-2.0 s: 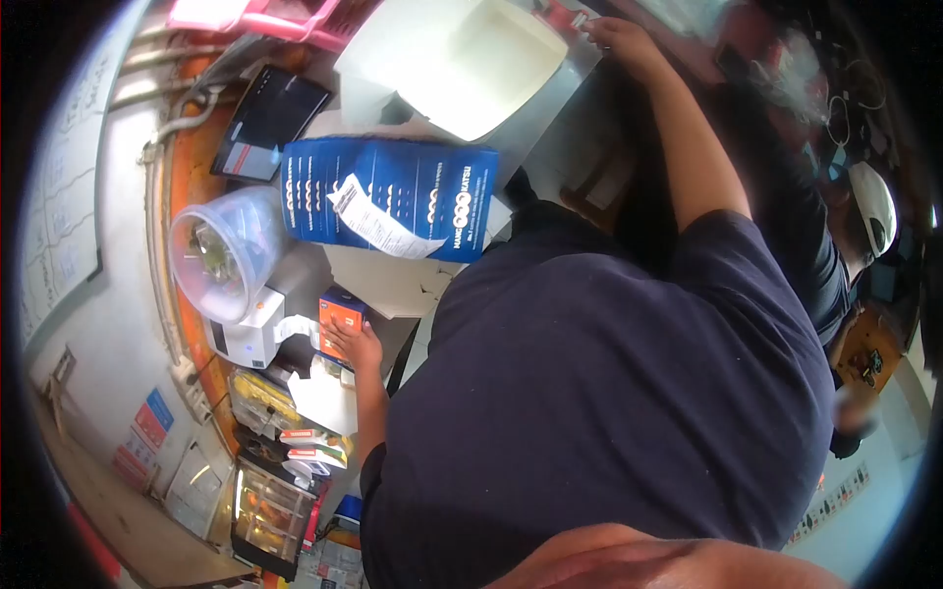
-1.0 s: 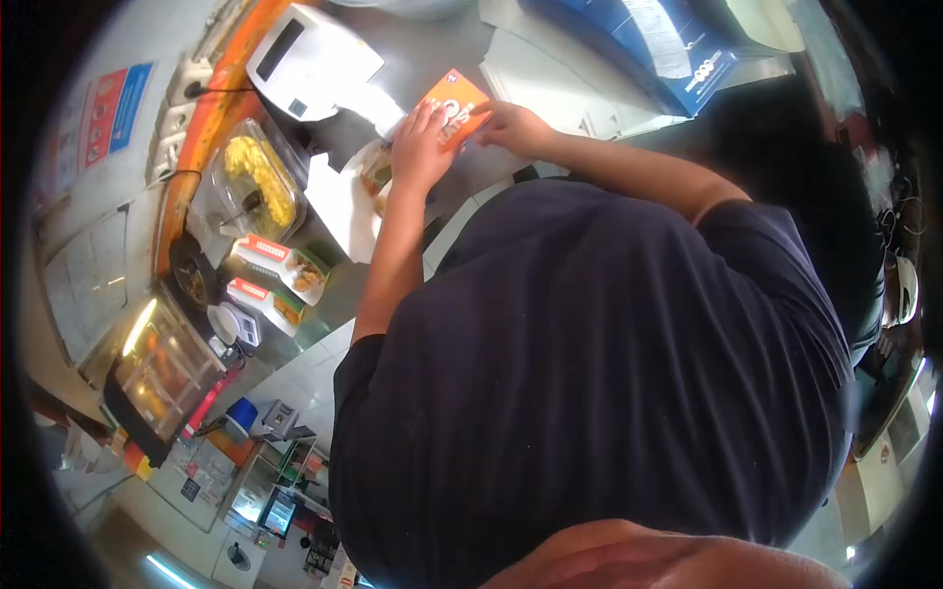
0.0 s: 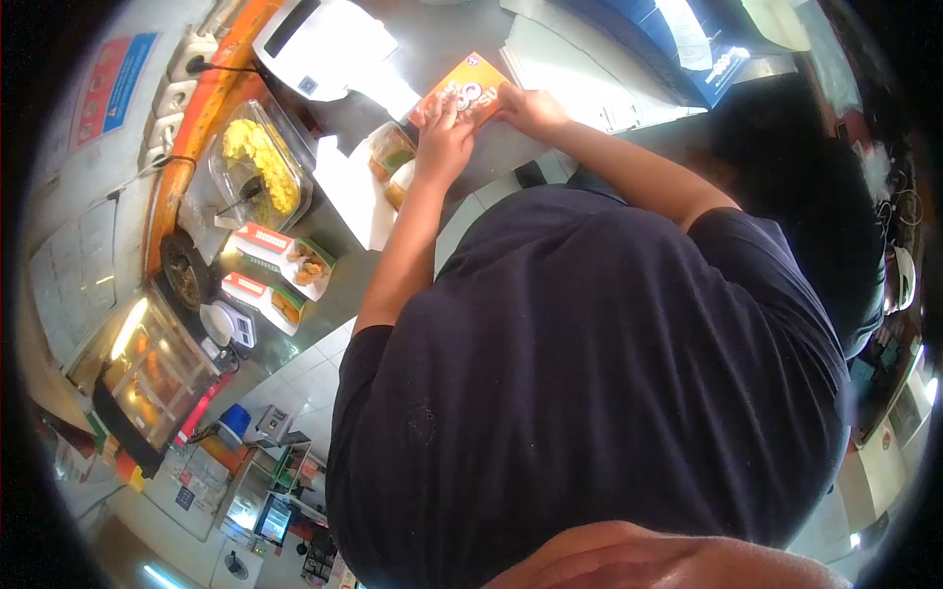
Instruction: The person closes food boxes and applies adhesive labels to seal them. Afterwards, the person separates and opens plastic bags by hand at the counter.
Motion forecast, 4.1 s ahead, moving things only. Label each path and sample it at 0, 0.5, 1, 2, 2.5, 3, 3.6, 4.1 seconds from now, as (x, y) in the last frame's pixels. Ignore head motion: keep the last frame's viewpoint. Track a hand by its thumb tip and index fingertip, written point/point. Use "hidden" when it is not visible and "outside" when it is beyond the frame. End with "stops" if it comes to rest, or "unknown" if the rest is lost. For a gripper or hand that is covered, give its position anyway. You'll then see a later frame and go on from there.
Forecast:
orange Mang Katsu food box: (464, 93) (469, 93) (471, 93) (459, 103) (459, 103) (441, 75) (441, 60) (441, 60)
orange Mang Katsu food box: (377, 174) (377, 174) (377, 174) (387, 178) (382, 178) (409, 157) (427, 162) (439, 145)
left hand: (471, 128)/(474, 118) (501, 120)/(466, 87) (493, 112)/(465, 79) (416, 134)/(370, 138) (410, 203)/(420, 209) (399, 214)/(389, 206) (369, 207)/(349, 198) (402, 171)/(411, 171)
right hand: (494, 114)/(504, 102) (527, 112)/(533, 102) (828, 57)/(825, 61) (815, 19)/(810, 15) (571, 114)/(537, 99) (482, 74)/(450, 79) (457, 166)/(455, 137) (443, 148)/(467, 123)

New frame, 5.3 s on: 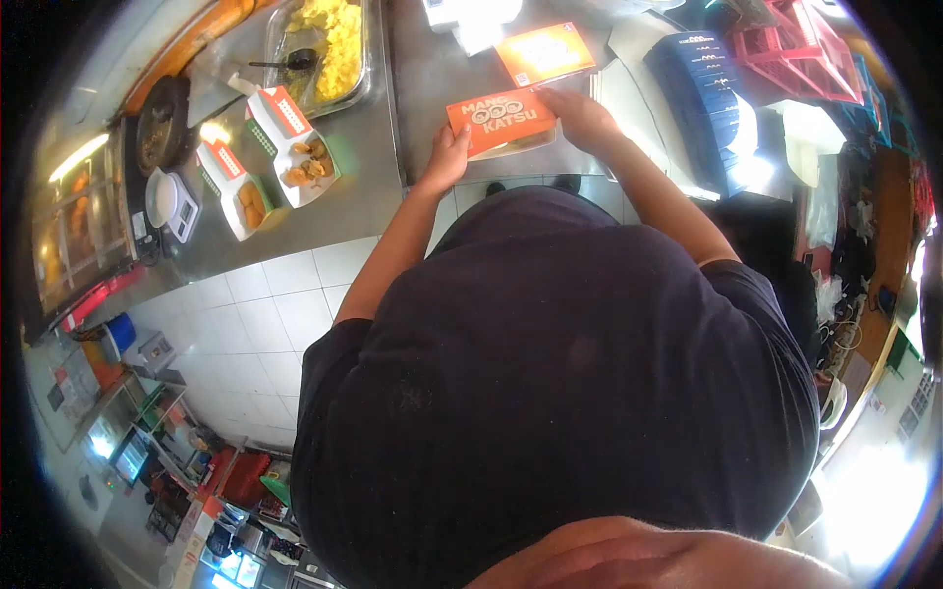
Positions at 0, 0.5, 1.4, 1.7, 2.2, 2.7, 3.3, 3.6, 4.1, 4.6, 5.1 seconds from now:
left hand: (467, 124)/(468, 133) (471, 127)/(471, 129) (475, 118)/(477, 125) (478, 137)/(453, 126) (499, 156)/(488, 102) (496, 151)/(491, 108) (482, 151)/(496, 124) (483, 154)/(502, 134) (488, 152)/(501, 131) (485, 154)/(504, 135) (490, 159)/(505, 136)
right hand: (559, 107)/(542, 84) (543, 118)/(541, 101) (535, 125)/(538, 116) (533, 125)/(550, 100) (518, 153)/(507, 106) (519, 151)/(503, 117) (529, 144)/(505, 116) (536, 149)/(514, 120) (543, 146)/(518, 120) (550, 145)/(528, 127) (551, 148)/(523, 130)

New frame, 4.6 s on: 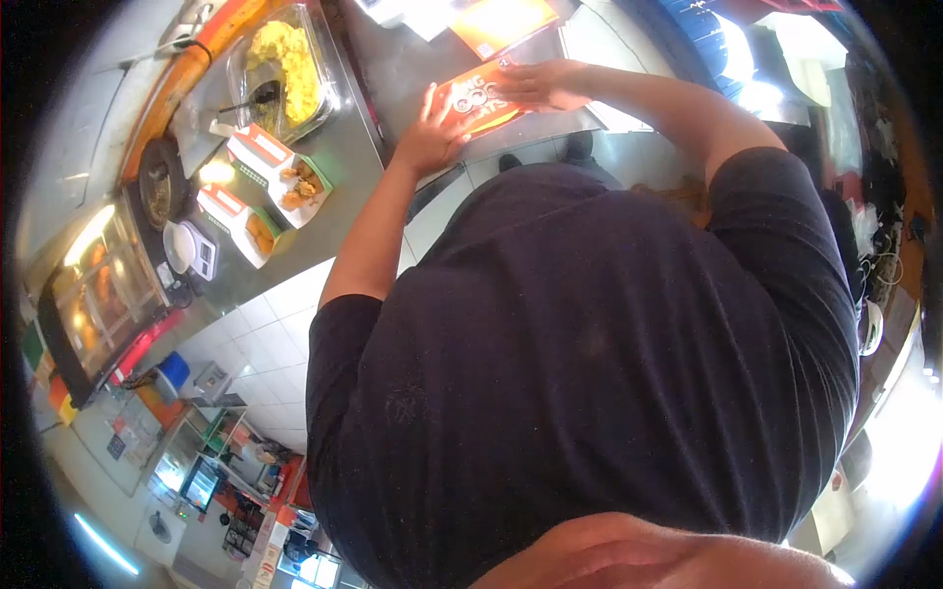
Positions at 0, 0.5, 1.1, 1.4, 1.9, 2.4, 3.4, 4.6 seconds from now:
orange Mang Katsu food box: (477, 100) (475, 101) (496, 96) (495, 100) (513, 96) (507, 99) (521, 98) (522, 92)
left hand: (465, 134)/(480, 111) (472, 138)/(481, 112) (508, 125)/(486, 83) (507, 130)/(486, 87) (535, 125)/(503, 81) (530, 125)/(498, 83) (527, 132)/(519, 88) (518, 135)/(526, 111)
right hand: (529, 110)/(501, 97) (533, 113)/(498, 101) (588, 103)/(576, 78) (875, 119)/(873, 119) (808, 80)/(802, 88) (818, 116)/(815, 124) (703, 119)/(691, 127) (529, 118)/(533, 129)

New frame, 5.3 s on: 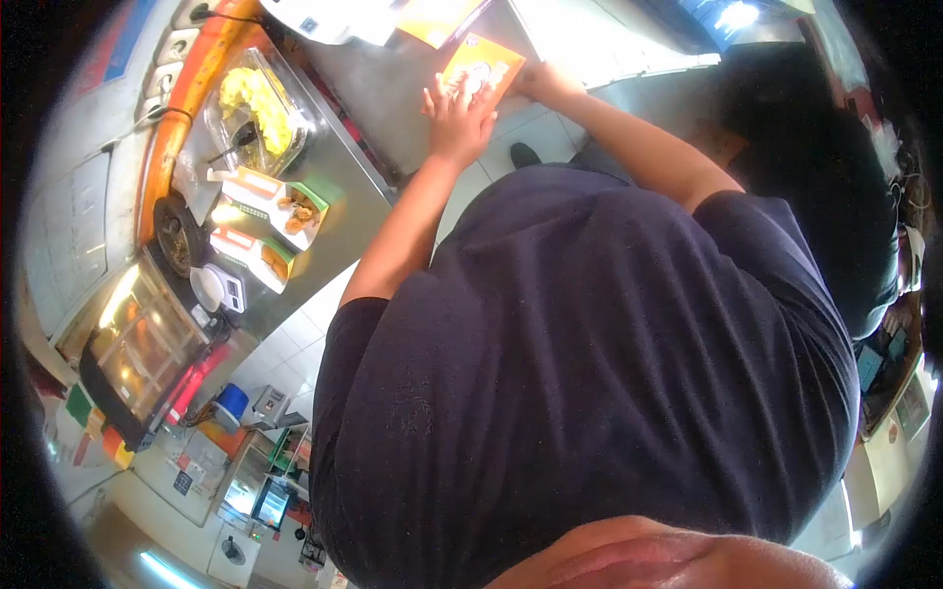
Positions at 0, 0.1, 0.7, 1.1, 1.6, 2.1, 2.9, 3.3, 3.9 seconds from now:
orange Mang Katsu food box: (480, 74) (482, 71) (453, 95) stops
white clamshell box of fried pieces: (276, 205) (276, 205) (276, 205) (272, 207) (292, 206) (296, 211) (319, 205) (313, 208) (321, 200)
left hand: (494, 115)/(491, 85) (492, 114)/(475, 78) (448, 140)/(408, 106) (294, 225)/(274, 245) (319, 230)/(303, 241) (276, 229)/(253, 243) (323, 237)/(285, 225) (327, 231)/(294, 214) (326, 230)/(306, 211)
right hand: (512, 90)/(524, 89) (525, 94)/(539, 87) (509, 87)/(511, 64) (472, 92)/(468, 79) (441, 98)/(436, 92) (278, 200)/(262, 167) (333, 184)/(302, 184) (331, 208)/(293, 207) (351, 196)/(315, 205)

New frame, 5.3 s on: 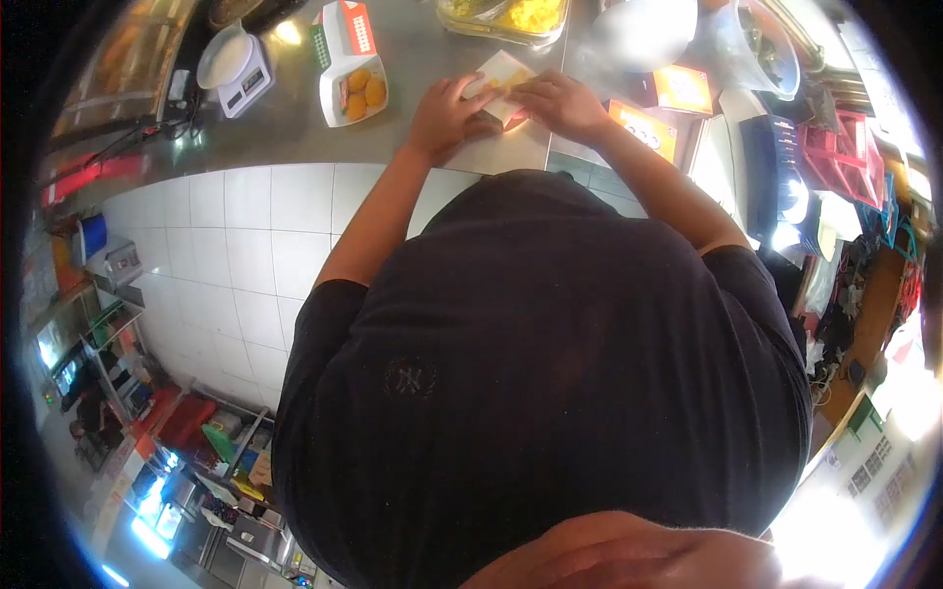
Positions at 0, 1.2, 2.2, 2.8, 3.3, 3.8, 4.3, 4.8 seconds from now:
white clamshell box of fried pieces: (501, 90) (498, 85) (652, 129) (687, 138) (702, 143) (702, 143) (683, 134) (676, 135)
left hand: (499, 124)/(497, 93) (511, 124)/(508, 85) (644, 155)/(663, 136) (669, 159)/(697, 141) (685, 168)/(710, 143) (686, 168)/(710, 143) (671, 161)/(689, 133) (664, 156)/(686, 136)
right hand: (531, 111)/(510, 95) (526, 124)/(507, 101) (710, 177)/(714, 175) (812, 241)/(808, 243) (808, 246)/(803, 246) (799, 260)/(798, 260) (818, 262)/(814, 257) (696, 173)/(686, 172)

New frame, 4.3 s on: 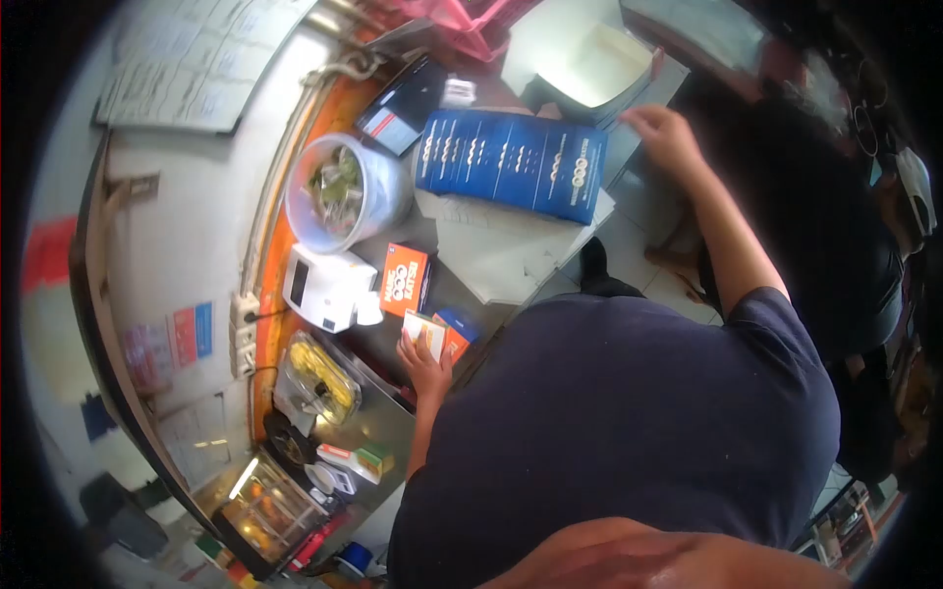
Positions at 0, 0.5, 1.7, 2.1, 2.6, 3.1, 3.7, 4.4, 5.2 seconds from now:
white clamshell box of fried pieces: (423, 336) (424, 343) (409, 366) (402, 368) (402, 368) (402, 368) (402, 368) hidden hidden
white clamshell box of nuggets: (351, 461) (351, 461) (351, 461) (352, 452) (367, 435) (385, 438) (383, 439) (384, 432) (378, 428)
left hand: (448, 350)/(421, 332) (444, 353)/(422, 338) (409, 371)/(389, 361) (358, 461)/(355, 465) (365, 447)/(371, 448) (386, 452)/(366, 451) (395, 454)/(371, 447) (398, 451)/(373, 444) (395, 441)/(370, 437)
right hand: (629, 118)/(625, 119) (445, 359)/(452, 353) (459, 361)/(457, 341) (420, 383)/(414, 374) (366, 443)/(360, 422) (376, 429)/(363, 428) (395, 444)/(364, 436) (395, 428)/(372, 435) (391, 417)/(374, 435)

